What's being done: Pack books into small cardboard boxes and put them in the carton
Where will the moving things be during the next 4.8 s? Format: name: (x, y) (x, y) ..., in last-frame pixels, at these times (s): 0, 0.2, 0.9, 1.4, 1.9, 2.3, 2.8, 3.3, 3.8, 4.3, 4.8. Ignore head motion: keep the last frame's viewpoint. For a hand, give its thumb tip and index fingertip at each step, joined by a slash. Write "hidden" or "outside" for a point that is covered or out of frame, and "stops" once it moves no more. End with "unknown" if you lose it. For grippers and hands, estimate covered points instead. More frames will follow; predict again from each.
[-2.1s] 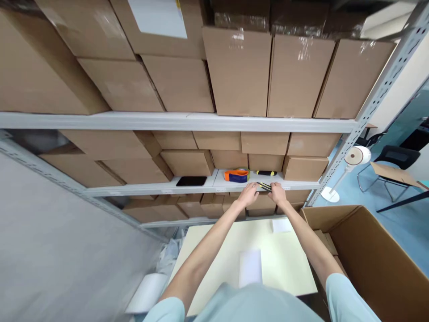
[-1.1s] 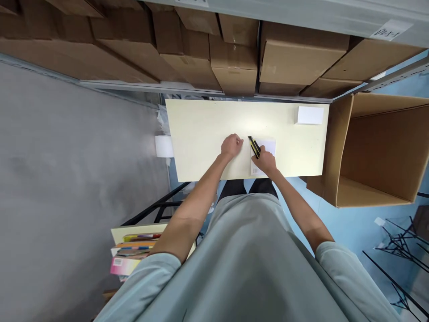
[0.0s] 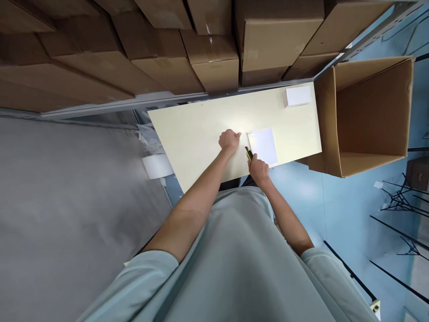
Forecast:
yellow and black utility knife: (249, 156) (251, 162) (260, 183) (278, 151) outside outside outside stops
small white pastel book: (263, 147) (263, 147) (263, 147) (263, 147) (263, 147) (263, 147) (263, 147) (265, 145) (268, 144) (269, 146) (257, 136)
left hand: (239, 133)/(237, 138) (240, 134)/(237, 137) (240, 133)/(237, 138) (265, 127)/(265, 130) (335, 26)/(348, 8) (329, 1)/outside (265, 100)/(261, 89) (262, 151)/(257, 150) (265, 149)/(257, 145) (268, 152)/(261, 147) (236, 135)/(236, 135)
right hand: (250, 162)/(254, 159) (251, 168)/(255, 166) (261, 188)/(263, 187) (279, 159)/(282, 153) (348, 6)/outside outside (323, 2)/outside (280, 143)/(278, 141) (277, 141)/(275, 138) (271, 146)/(274, 143) (262, 140)/(259, 134)

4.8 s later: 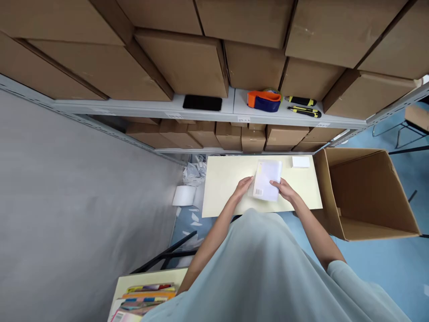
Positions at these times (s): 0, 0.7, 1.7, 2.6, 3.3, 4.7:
small white pastel book: (267, 180) (273, 172) (276, 170) (266, 176) (260, 181) (214, 171)
left hand: (254, 177)/(254, 179) (258, 171)/(256, 172) (271, 172)/(265, 174) (256, 173)/(255, 177) (253, 178)/(251, 177) (212, 178)/(210, 177)
right hand: (270, 182)/(268, 180) (277, 173)/(275, 168) (278, 169)/(281, 164) (275, 178)/(276, 177) (269, 181)/(268, 177) (227, 173)/(228, 173)

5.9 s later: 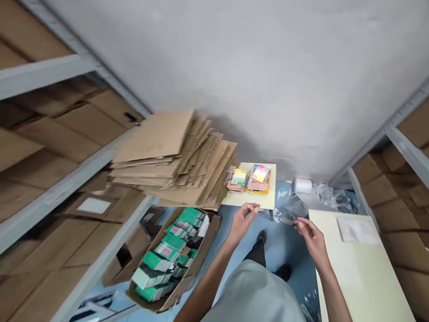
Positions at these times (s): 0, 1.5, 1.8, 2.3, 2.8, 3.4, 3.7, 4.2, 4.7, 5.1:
clear plastic wrap: (282, 214) outside outside outside hidden hidden hidden hidden hidden hidden
small cardboard box: (156, 135) (100, 137) (170, 140) (273, 199) (365, 294) outside outside outside outside outside
left hand: (259, 208)/(254, 214) (106, 168)/(129, 167) (144, 172)/(160, 173) (230, 181)/(236, 188) (327, 231)/(327, 218) (383, 286)/(384, 280) (391, 288)/(386, 287) (373, 281)/(368, 277) (383, 279)/(385, 277) (381, 280)/(388, 279)
right hand: (300, 223)/(297, 220) (139, 157)/(152, 167) (195, 174)/(207, 173) (314, 243)/(339, 252) outside outside outside outside outside outside

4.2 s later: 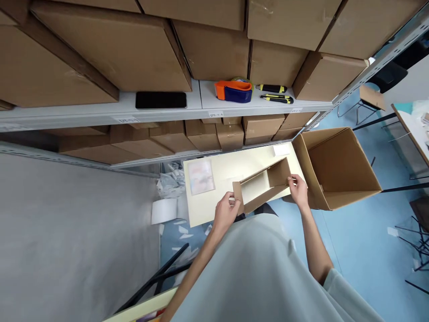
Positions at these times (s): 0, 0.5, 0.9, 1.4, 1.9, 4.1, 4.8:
small cardboard box: (263, 185) (257, 177) (260, 177) (262, 175) (260, 175) (260, 174) (270, 172)
left hand: (239, 199)/(237, 199) (235, 187)/(233, 181) (236, 190)/(234, 181) (242, 192)/(241, 182) (252, 190)/(249, 187) unknown
right hand: (288, 177)/(287, 178) (284, 179)/(283, 177) (283, 166)/(281, 162) (276, 155)/(273, 155) (277, 162)/(273, 159) (279, 167)/(278, 159) (288, 164)/(285, 157)

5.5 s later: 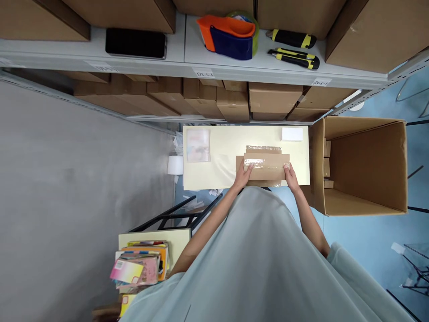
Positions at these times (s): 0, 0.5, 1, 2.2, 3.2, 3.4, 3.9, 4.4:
small cardboard box: (265, 166) (267, 161) (261, 160) (255, 161) (259, 159) (257, 159) (253, 163) (251, 160)
left hand: (253, 163)/(248, 156) (253, 156)/(249, 152) (246, 156)/(243, 154) (250, 160)/(241, 146) (256, 160)/(254, 147) (254, 160)/(253, 147) (250, 150)/(251, 134) (224, 56)/(227, 19)
right hand: (286, 164)/(286, 156) (286, 158)/(286, 151) (279, 156)/(281, 149) (271, 159)/(283, 148) (263, 159)/(262, 146) (262, 159)/(260, 146) (256, 146)/(258, 128) (228, 39)/(236, 25)

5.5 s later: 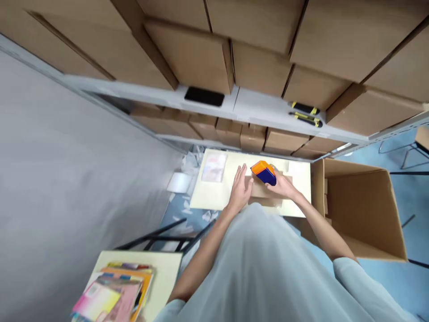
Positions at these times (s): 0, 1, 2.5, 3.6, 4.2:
orange and blue tape dispenser: (264, 173) (266, 204) (275, 200) (269, 185) (268, 185)
left hand: (251, 179)/(246, 164) (251, 200)/(253, 197) (247, 186)/(244, 191) (253, 183)/(250, 185) (264, 196)/(254, 176)
right hand: (265, 183)/(267, 172) (263, 218)/(273, 213) (272, 204)/(282, 206) (263, 189)/(272, 189) (261, 192)/(272, 189)

